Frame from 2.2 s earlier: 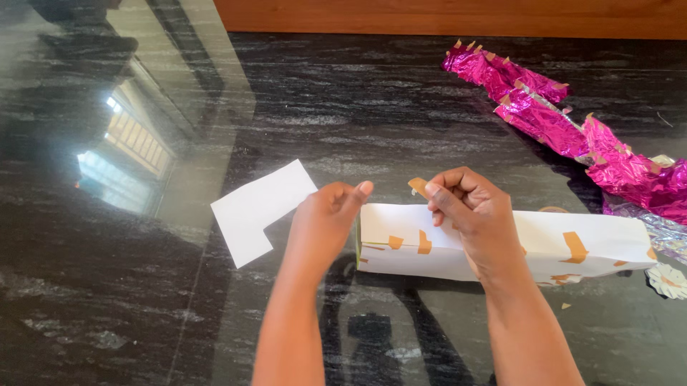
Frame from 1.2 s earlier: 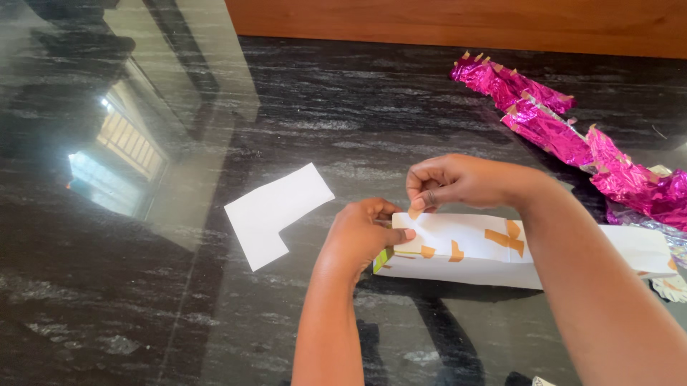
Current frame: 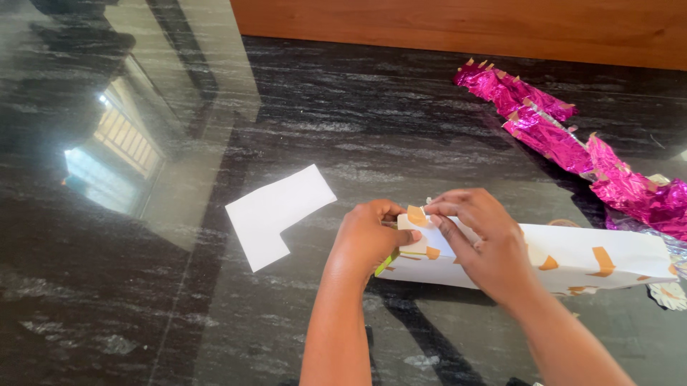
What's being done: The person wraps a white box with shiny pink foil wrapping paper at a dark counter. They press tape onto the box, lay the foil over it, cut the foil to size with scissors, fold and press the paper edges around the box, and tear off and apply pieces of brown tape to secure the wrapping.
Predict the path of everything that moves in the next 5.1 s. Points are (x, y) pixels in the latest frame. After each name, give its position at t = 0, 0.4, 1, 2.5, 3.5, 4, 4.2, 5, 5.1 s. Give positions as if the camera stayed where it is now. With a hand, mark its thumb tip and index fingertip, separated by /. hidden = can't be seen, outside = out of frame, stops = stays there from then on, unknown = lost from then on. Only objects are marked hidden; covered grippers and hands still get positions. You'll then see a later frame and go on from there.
white paper-covered box: (534, 255) (533, 254) (541, 250) (473, 224) (456, 218) (457, 211) (471, 207) (493, 205) (503, 203)
shiny pink foil wrapping paper: (596, 155) (596, 155) (596, 155) (596, 155) (596, 155) (596, 155) (596, 155) (628, 165) (637, 149)
left hand: (418, 239)/(405, 216) (415, 237)/(403, 216) (412, 209)/(408, 210) (341, 213)/(339, 231) (403, 220)/(385, 197) (432, 229)/(417, 200) (431, 237)/(420, 207) (472, 226)/(455, 205) (476, 222)/(460, 200)
right hand: (439, 222)/(432, 208) (419, 217)/(419, 205) (420, 214)/(423, 209) (509, 233)/(531, 232) (464, 235)/(484, 205) (451, 234)/(469, 205) (458, 233)/(477, 203) (632, 163)/(649, 146) (611, 150)/(613, 126)

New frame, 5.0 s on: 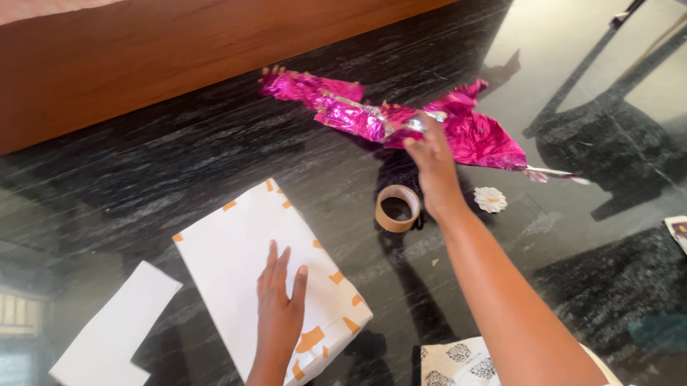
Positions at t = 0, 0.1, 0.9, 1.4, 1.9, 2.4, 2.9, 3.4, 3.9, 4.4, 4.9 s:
white paper-covered box: (268, 281) (267, 283) outside stops
shiny pink foil wrapping paper: (424, 127) (413, 119) (301, 228) (269, 274) (279, 258) (283, 267) (267, 267) (269, 264) (268, 248) (267, 227) (274, 232)
black-handled scissors: (420, 220) (420, 220) (420, 220) (429, 200) (434, 203) (363, 222) (350, 285) (364, 298) (375, 309) (357, 336) (354, 354)
left hand: (305, 268)/(289, 249) (303, 267)/(288, 245) (239, 261)/(244, 247) (192, 342)/(195, 333) (200, 317)/(182, 331) (314, 311)/(273, 274) (310, 314)/(238, 271) (256, 317)/(189, 321) (207, 312)/(211, 307) (217, 311)/(253, 275) (184, 336)/(270, 279)
right hand: (407, 141)/(417, 115) (369, 153)/(366, 124) (424, 200)/(418, 194) (421, 206)/(430, 184) (441, 189)/(443, 184) (382, 191)/(378, 186) (384, 252)/(369, 230) (351, 270)/(366, 268) (349, 249)/(345, 254) (338, 258)/(321, 270) (332, 269)/(345, 292)

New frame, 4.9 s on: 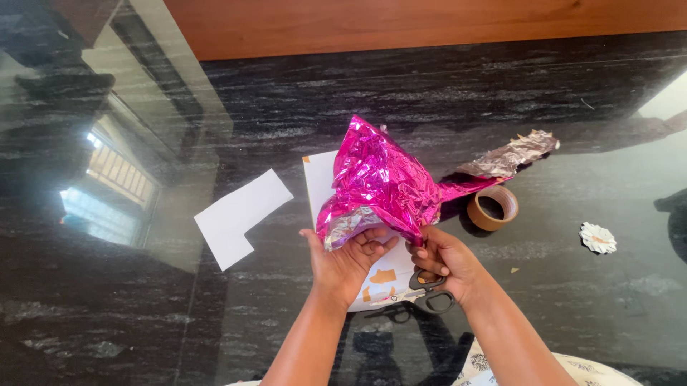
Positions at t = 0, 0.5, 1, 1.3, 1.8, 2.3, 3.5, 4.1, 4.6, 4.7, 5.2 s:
shiny pink foil wrapping paper: (378, 184) (368, 178) (370, 153) (399, 168) (390, 198) (399, 198) (367, 206) (358, 213) (356, 218) stops
black-handled scissors: (421, 295) (426, 298) (456, 249) (468, 263) (466, 278) (464, 271) (478, 290) (477, 271) (455, 284) hidden hidden
left hand: (298, 225)/(375, 211) (254, 212)/(307, 179) (260, 212)/(225, 161) (245, 206)/(207, 227) (296, 208)/(316, 214) (291, 208)/(274, 198) (288, 202)/(292, 205) (289, 191)/(296, 184) (273, 198)/(283, 188) (271, 199)/(281, 188) (262, 228)/(264, 227)
right hand: (420, 229)/(425, 251) (424, 231)/(417, 254) (487, 195)/(485, 213) (485, 211)/(485, 217) (454, 232)/(465, 238) (452, 228)/(461, 230) (432, 262)/(435, 261) (445, 212)/(464, 215) (422, 241)/(434, 243) (425, 239)/(436, 244) (462, 225)/(470, 230)

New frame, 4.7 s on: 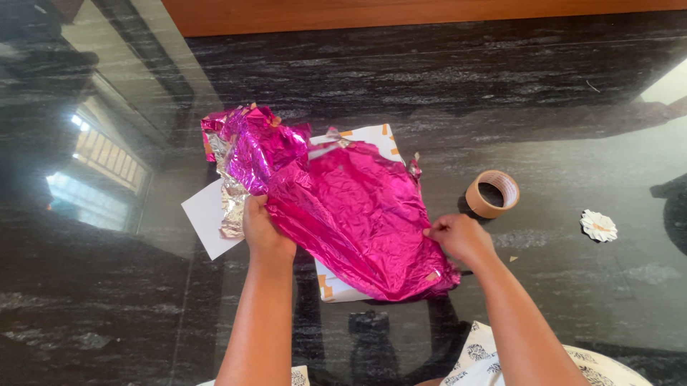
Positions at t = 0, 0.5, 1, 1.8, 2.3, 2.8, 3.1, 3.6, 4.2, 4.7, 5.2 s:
shiny pink foil wrapping paper: (349, 212) (354, 212) (358, 214) (342, 198) (342, 198) (331, 172) (323, 169) (324, 172) (319, 172) (326, 183) (334, 190)
black-handled scissors: hidden hidden hidden (392, 217) (368, 209) (436, 202) (423, 196) (436, 234) (413, 230) (397, 239) (398, 234)
left hand: (261, 193)/(271, 181) (253, 222)/(256, 221) (264, 194)/(259, 200) (395, 207)/(405, 219) (368, 201)/(378, 211) (370, 218)/(365, 199) (352, 227)/(340, 198) (355, 218)/(324, 194) (361, 225)/(356, 195) (377, 195)/(368, 164) (269, 149)/(256, 128)
right hand: (423, 232)/(434, 237) (462, 217)/(470, 222) (472, 202)/(480, 206) (427, 215)/(421, 207) (376, 226)/(376, 200) (434, 206)/(430, 198) (411, 201)/(412, 194) (441, 235)/(419, 248) (406, 232)/(416, 200) (396, 256)/(405, 228) (397, 254)/(408, 225)

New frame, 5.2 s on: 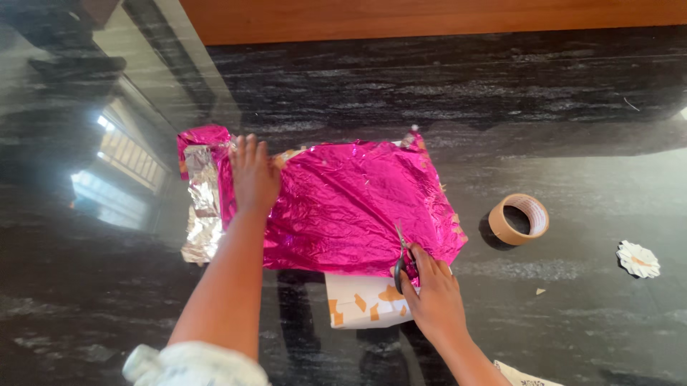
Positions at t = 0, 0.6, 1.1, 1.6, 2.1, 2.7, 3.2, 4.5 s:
shiny pink foil wrapping paper: (338, 206) (331, 198) (320, 189) (328, 179) (320, 176) stops
black-handled scissors: (404, 257) (444, 243) (423, 247) (417, 241) (409, 259) (394, 259) (390, 256) (391, 252)
left hand: (273, 161)/(259, 140) (334, 251)/(341, 255) (328, 240)/(322, 240) (371, 230)/(368, 229) (366, 222)/(366, 217) (371, 228)/(362, 218) (367, 225)/(362, 218) (380, 226)/(382, 227)
right hand: (402, 278)/(415, 248) (441, 241)/(437, 242) (420, 243)/(412, 243) (420, 235)/(406, 234) (408, 254)/(396, 259) (393, 254)/(381, 260) (386, 252)/(378, 255) (384, 254)/(376, 250)

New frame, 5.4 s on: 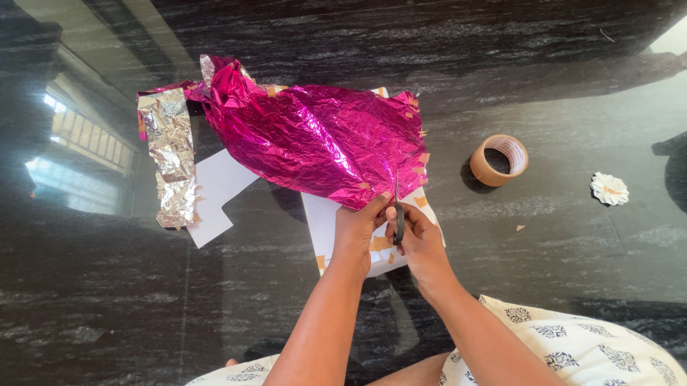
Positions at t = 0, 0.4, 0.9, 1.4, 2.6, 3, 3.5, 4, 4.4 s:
shiny pink foil wrapping paper: (320, 139) (320, 137) (323, 136) (326, 134) (317, 135) (302, 134) (292, 131) stops
black-handled scissors: (398, 211) (400, 210) (407, 204) (410, 202) (394, 216) (377, 235) (389, 216) stops
left hand: (385, 195)/(384, 193) (386, 197)/(385, 193) (388, 200)/(385, 199) (390, 200)/(387, 202) (348, 189)/(346, 177) (339, 173)/(344, 184) (357, 176)/(342, 156) (361, 175)/(352, 163) (364, 177)/(358, 168)
right hand: (391, 209)/(383, 210) (394, 209)/(386, 210) (402, 203)/(393, 211) (405, 199)/(398, 208) (386, 216)/(388, 203) (364, 243)/(365, 223) (384, 216)/(374, 215) (383, 214)/(373, 221) (380, 213)/(378, 229)

